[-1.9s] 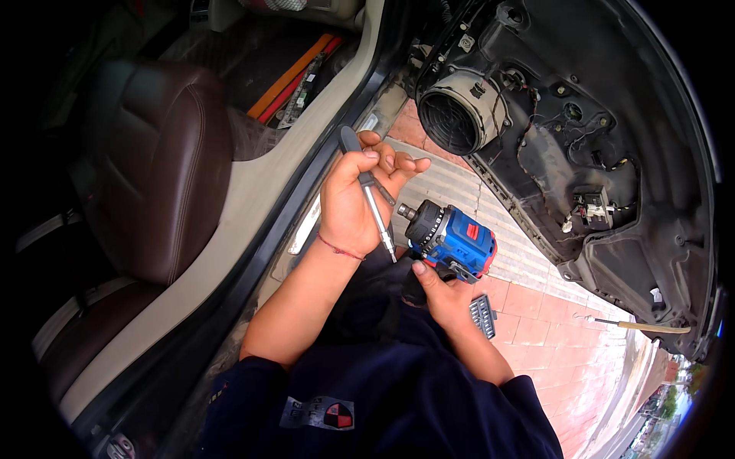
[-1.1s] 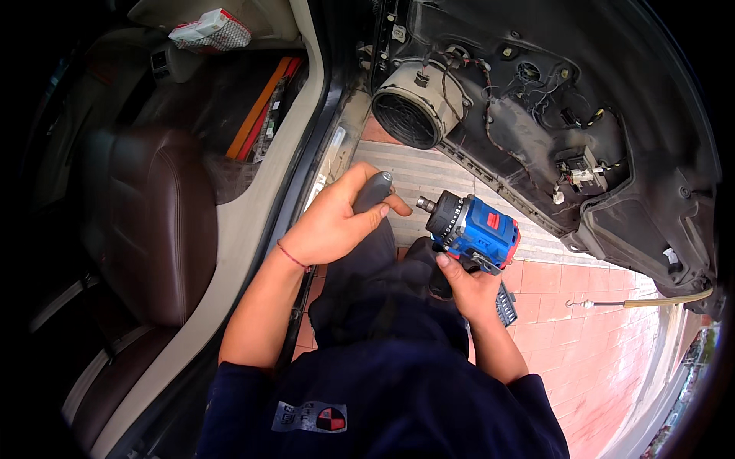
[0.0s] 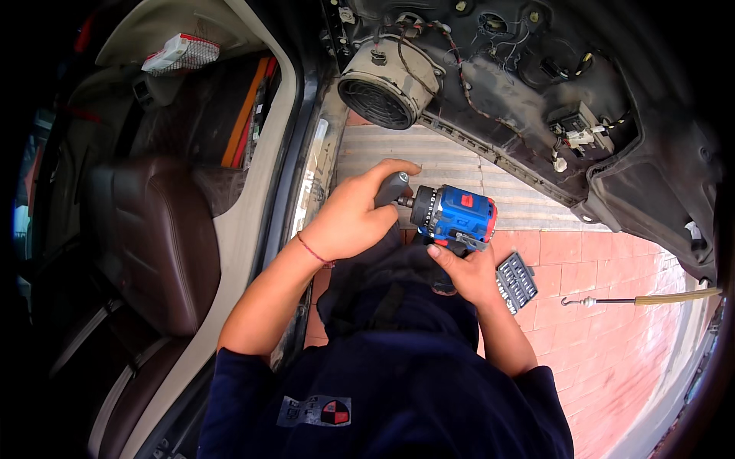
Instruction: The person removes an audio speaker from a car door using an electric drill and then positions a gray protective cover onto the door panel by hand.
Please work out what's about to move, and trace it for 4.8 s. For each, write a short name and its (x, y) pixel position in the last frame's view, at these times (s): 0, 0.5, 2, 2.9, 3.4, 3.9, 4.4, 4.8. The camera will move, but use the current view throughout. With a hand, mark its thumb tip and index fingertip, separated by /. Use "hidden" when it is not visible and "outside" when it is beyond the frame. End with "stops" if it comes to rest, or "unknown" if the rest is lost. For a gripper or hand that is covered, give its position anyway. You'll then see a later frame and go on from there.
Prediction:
blue cordless drill: (457, 216) (493, 219) (508, 242) (491, 252) (484, 246) (437, 245) (415, 225) (421, 224)
gray-handled socket screwdriver: (390, 189) (375, 183) (384, 187) (427, 124) (412, 151) (452, 128) (433, 123) (438, 124)
left hand: (382, 203)/(406, 179) (367, 179)/(387, 167) (374, 193)/(394, 187) (416, 122)/(440, 113) (409, 151)/(400, 98) (454, 137)/(463, 144) (437, 131)/(444, 137) (448, 133)/(445, 140)
right hand: (434, 247)/(442, 230) (457, 256)/(469, 227) (473, 274)/(493, 230) (454, 242)/(503, 199) (455, 260)/(499, 213) (434, 244)/(465, 207) (408, 234)/(445, 188) (401, 229)/(444, 189)

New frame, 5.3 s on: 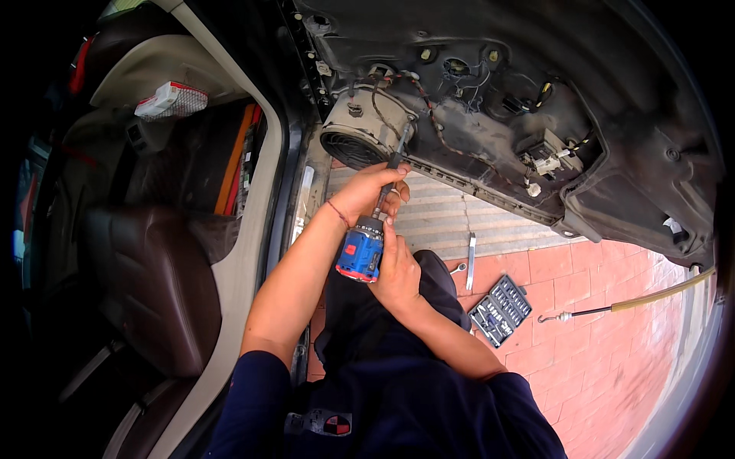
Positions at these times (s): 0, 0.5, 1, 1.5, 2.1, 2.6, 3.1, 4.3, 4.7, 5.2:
blue cordless drill: (361, 251) (361, 252) (361, 256) (381, 284) (358, 307) (293, 220) (288, 211) (289, 215) (290, 225) (291, 227)
gray-handled socket screwdriver: (394, 164) (393, 166) (391, 174) (397, 186) (335, 204) (314, 147) (315, 136) (317, 130) (313, 148) (308, 173)
left hand: (402, 169)/(409, 171) (400, 170)/(407, 170) (397, 159)/(407, 167) (386, 143)/(409, 159) (298, 129)/(312, 130) (312, 138)/(317, 138) (310, 131)/(316, 132) (319, 110)/(325, 111) (338, 97)/(331, 103) (339, 98)/(337, 108)
right hand: (370, 259)/(391, 219) (372, 259)/(390, 220) (375, 263)/(391, 223) (391, 281)/(408, 247) (369, 294)/(364, 264) (311, 243)/(306, 186) (297, 237)/(301, 178) (298, 236)/(302, 180) (293, 241)/(298, 185) (296, 245)/(298, 187)

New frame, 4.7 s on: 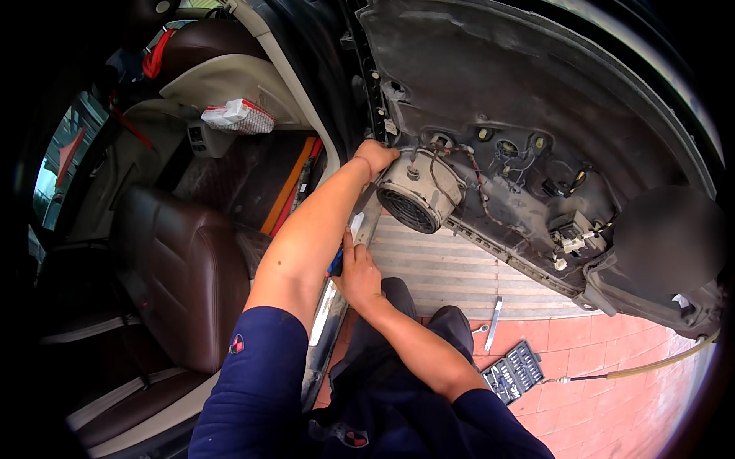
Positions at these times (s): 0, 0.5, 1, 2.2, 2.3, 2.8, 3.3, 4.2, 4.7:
blue cordless drill: (335, 263) (336, 265) (353, 323) outside outside hidden hidden hidden hidden
gray-handled socket screwdriver: (370, 197) (361, 219) (353, 242) (518, 428) hidden hidden hidden hidden hidden
left hand: (398, 153)/(391, 157) (399, 155)/(396, 163) (351, 183)/(355, 191) (465, 352)/(462, 351) (464, 352)/(463, 351) (462, 319)/(461, 319) (467, 312)/(468, 310) (477, 322)/(475, 316) (485, 320)/(484, 319)
right hand: (335, 277)/(351, 228) (336, 281)/(350, 231) (368, 330)/(365, 294) outside/(506, 455) outside/(503, 455) outside/(485, 457) outside (483, 458)/(488, 456) (482, 457)/(488, 456)

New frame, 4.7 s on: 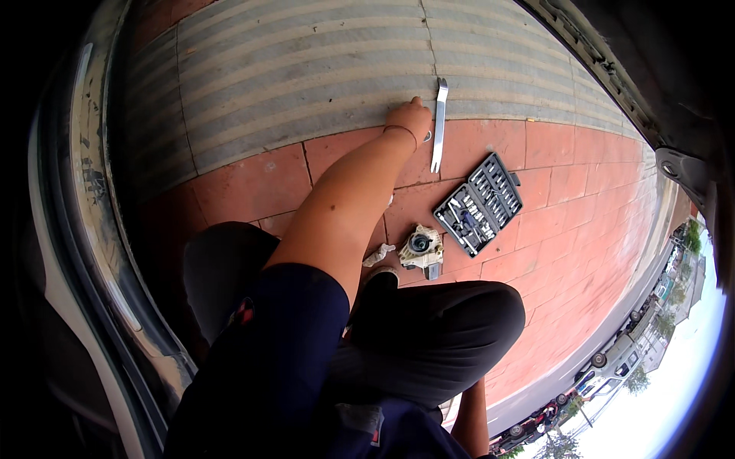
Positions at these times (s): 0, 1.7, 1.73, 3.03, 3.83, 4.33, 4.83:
blue cordless drill: hidden (420, 219) (424, 217) (272, 272) (312, 221) (309, 244) (269, 269)
gray-handled socket screwdriver: hidden (358, 166) (363, 164) (203, 38) (291, 46) (333, 56) (259, 77)
left hand: (418, 117)/(416, 115) (51, 155)/(57, 147) (50, 155)/(56, 148) unknown
right hand: (464, 337)/(469, 326) (425, 268)/(430, 189) (433, 262)/(438, 185) (291, 309)/(246, 173) (339, 219)/(296, 145) (342, 269)/(324, 186) (328, 274)/(297, 200)

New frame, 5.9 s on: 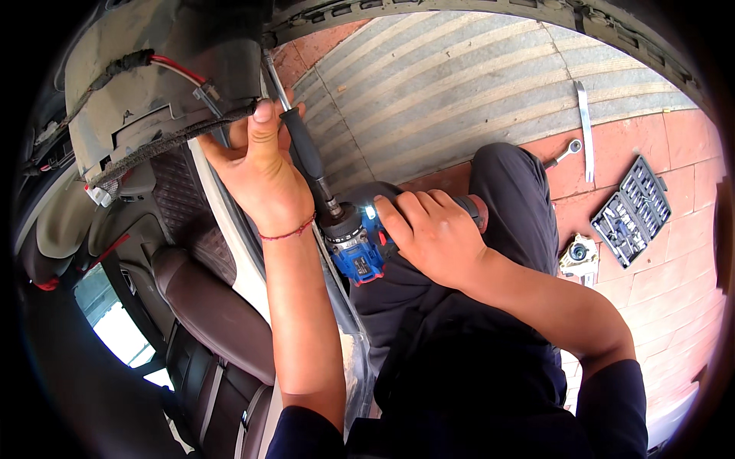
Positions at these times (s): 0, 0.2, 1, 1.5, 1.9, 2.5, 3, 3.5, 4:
blue cordless drill: (354, 246) (344, 237) (336, 236) (322, 239) (315, 240) (320, 240) (324, 239) (395, 268) (440, 310)
gray-handled socket screwdriver: (297, 131) (293, 123) (286, 122) (276, 120) (275, 124) (280, 120) (281, 120) (336, 167) (372, 213)
small dark screw: hidden hidden hidden hidden hidden hidden hidden (288, 80) (297, 160)
left hand: (267, 97)/(219, 95) (270, 99)/(219, 94) (261, 105)/(225, 96) (259, 106)/(225, 94) (262, 104)/(225, 92) (266, 105)/(227, 95) (269, 103)/(220, 93) (270, 110)/(219, 98) (281, 153)/(298, 145)
right hand: (407, 229)/(386, 198) (393, 219)/(381, 193) (383, 218)/(371, 192) (365, 223)/(362, 211) (352, 226)/(351, 217) (358, 228)/(357, 219) (365, 227)/(363, 216) (441, 255)/(424, 226) (484, 308)/(446, 272)

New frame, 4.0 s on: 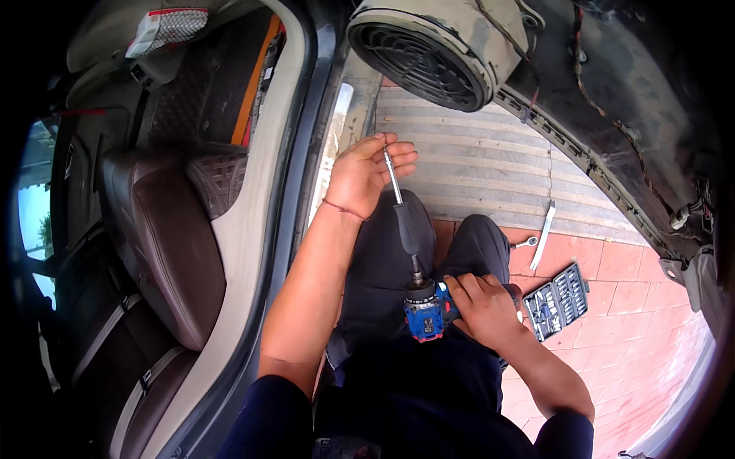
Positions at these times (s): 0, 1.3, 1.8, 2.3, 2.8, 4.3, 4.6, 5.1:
blue cordless drill: (426, 312) (513, 203) (500, 203) (500, 203) hidden hidden hidden hidden
gray-handled socket screwdriver: (403, 218) (518, 164) (497, 151) hidden hidden hidden hidden hidden
left hand: (378, 135)/(392, 138) (254, 156)/(249, 158) (254, 153)/(251, 154) (335, 17)/(367, 45) outside outside outside outside
right hand: (459, 319)/(449, 279) (523, 222)/(529, 202) (505, 160)/(502, 149) (507, 81)/(482, 88) (501, 68)/(471, 64) (494, 58)/(471, 53) stops

